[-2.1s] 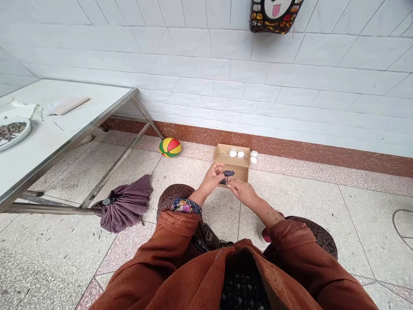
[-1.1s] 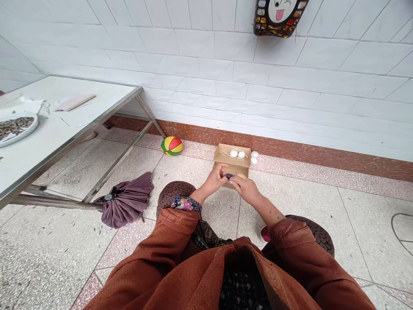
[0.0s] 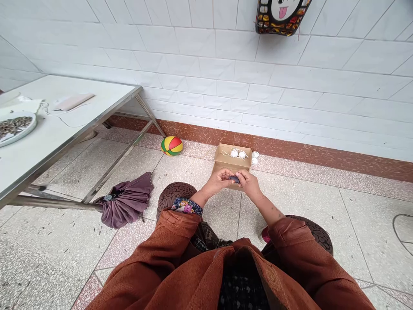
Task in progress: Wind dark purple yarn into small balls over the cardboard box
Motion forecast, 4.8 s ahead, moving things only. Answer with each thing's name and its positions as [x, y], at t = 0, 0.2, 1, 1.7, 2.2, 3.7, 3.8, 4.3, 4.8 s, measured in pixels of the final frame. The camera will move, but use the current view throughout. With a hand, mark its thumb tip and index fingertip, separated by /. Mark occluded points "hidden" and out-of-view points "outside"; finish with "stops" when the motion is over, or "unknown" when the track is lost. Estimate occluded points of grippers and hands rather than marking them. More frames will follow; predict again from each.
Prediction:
small dark purple yarn ball: [235, 179] [234, 177] [233, 176] [234, 181] [230, 177] [244, 162] [246, 162] [249, 160] [250, 160]
left hand: [236, 183]/[233, 177] [234, 180]/[233, 173] [235, 182]/[232, 174] [235, 186]/[233, 173] [235, 182]/[230, 176] [249, 166]/[244, 161] [250, 164]/[246, 161] [251, 160]/[250, 158] [253, 163]/[247, 159]
right hand: [235, 173]/[235, 179] [233, 175]/[233, 181] [235, 179]/[233, 182] [238, 176]/[235, 179] [236, 175]/[232, 176] [249, 161]/[246, 164] [250, 160]/[247, 164] [251, 165]/[250, 169] [251, 167]/[247, 169]

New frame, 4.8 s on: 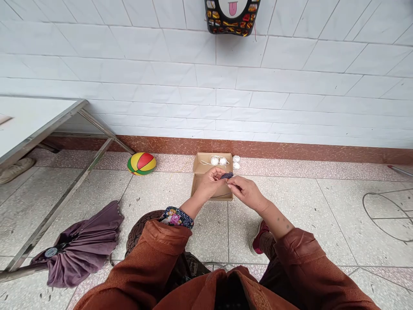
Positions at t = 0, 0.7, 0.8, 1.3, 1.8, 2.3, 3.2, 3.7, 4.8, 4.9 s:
small dark purple yarn ball: [227, 176] [227, 176] [226, 178] [220, 177] [222, 183] [219, 182] [228, 186] [220, 179] [224, 181] [221, 177]
left hand: [231, 179]/[225, 174] [229, 182]/[226, 175] [228, 184]/[225, 178] [222, 182]/[217, 176] [223, 189]/[222, 182] [223, 188]/[220, 181] [228, 192]/[227, 185] [223, 183]/[218, 177] [225, 186]/[222, 179] [223, 183]/[218, 175]
right hand: [229, 185]/[226, 187] [230, 186]/[228, 189] [229, 186]/[227, 188] [223, 184]/[222, 188] [226, 175]/[224, 180] [225, 184]/[221, 185] [229, 176]/[228, 180] [222, 188]/[221, 191] [227, 180]/[224, 183] [222, 187]/[220, 190]

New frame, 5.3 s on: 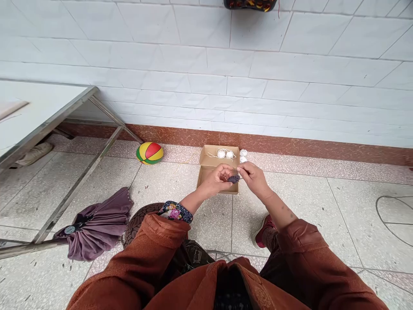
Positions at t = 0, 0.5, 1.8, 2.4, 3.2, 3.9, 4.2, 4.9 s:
small dark purple yarn ball: [234, 179] [227, 170] [234, 179] [225, 168] [226, 169] [233, 175] [225, 168] [230, 171]
left hand: [234, 185]/[232, 170] [229, 176]/[225, 167] [236, 184]/[232, 178] [229, 173]/[226, 167] [228, 173]/[223, 167] [234, 181]/[233, 169] [228, 174]/[225, 166] [230, 177]/[230, 167]
right hand: [238, 168]/[236, 173] [227, 185]/[225, 187] [235, 170]/[234, 173] [231, 178]/[227, 180] [230, 178]/[226, 180] [238, 169]/[235, 171] [230, 178]/[228, 181] [233, 174]/[232, 177]

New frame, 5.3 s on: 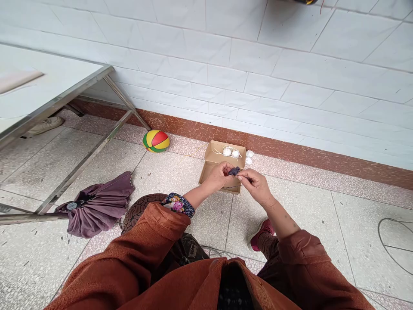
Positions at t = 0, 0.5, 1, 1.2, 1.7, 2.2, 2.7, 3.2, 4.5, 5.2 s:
small dark purple yarn ball: [234, 171] [239, 173] [234, 167] [234, 172] [238, 176] [240, 175] [232, 171] [238, 179] [234, 171] [239, 176]
left hand: [236, 178]/[233, 172] [241, 180]/[243, 169] [237, 172]/[235, 165] [239, 177]/[238, 170] [241, 180]/[243, 173] [241, 180]/[242, 173] [235, 176]/[235, 169] [239, 183]/[238, 174] [233, 173]/[231, 167] [240, 177]/[238, 174]
right hand: [239, 177]/[236, 178] [244, 171]/[241, 174] [237, 178]/[233, 180] [235, 180]/[232, 182] [245, 170]/[243, 174] [241, 175]/[238, 177] [237, 179]/[233, 179] [239, 171]/[238, 177] [234, 177]/[230, 178] [242, 169]/[240, 173]

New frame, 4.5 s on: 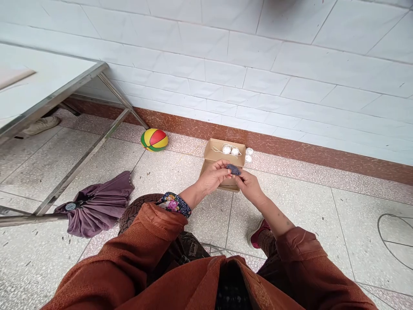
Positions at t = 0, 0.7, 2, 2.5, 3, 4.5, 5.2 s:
left hand: [232, 172]/[230, 166] [239, 176]/[237, 173] [236, 175]/[231, 171] [239, 174]/[236, 171] [238, 181]/[238, 169] [229, 178]/[225, 163] [227, 172]/[221, 161]
right hand: [233, 176]/[230, 177] [241, 168]/[239, 172] [241, 168]/[239, 172] [242, 169]/[240, 172] [238, 168]/[237, 173] [230, 180]/[227, 183] [226, 182]/[225, 186]

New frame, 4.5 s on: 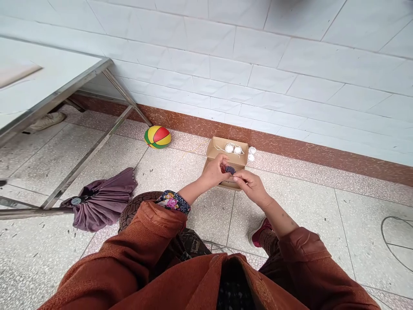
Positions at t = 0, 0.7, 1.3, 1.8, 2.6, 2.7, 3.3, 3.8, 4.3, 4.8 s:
small dark purple yarn ball: [230, 170] [229, 167] [233, 170] [237, 182] [237, 182] [239, 183] [228, 183] [237, 192] [238, 192] [233, 180]
left hand: [232, 176]/[229, 161] [230, 171]/[225, 159] [233, 174]/[229, 162] [237, 188]/[237, 171] [238, 188]/[237, 169] [238, 189]/[239, 171] [233, 190]/[231, 172] [240, 198]/[237, 177] [243, 198]/[243, 181] [234, 188]/[232, 176]
right hand: [233, 178]/[231, 181] [230, 180]/[229, 184] [234, 174]/[234, 179] [237, 172]/[235, 175] [238, 176]/[236, 177] [240, 172]/[238, 175] [229, 190]/[228, 190] [237, 179]/[236, 181] [242, 176]/[242, 178] [237, 182]/[236, 185]

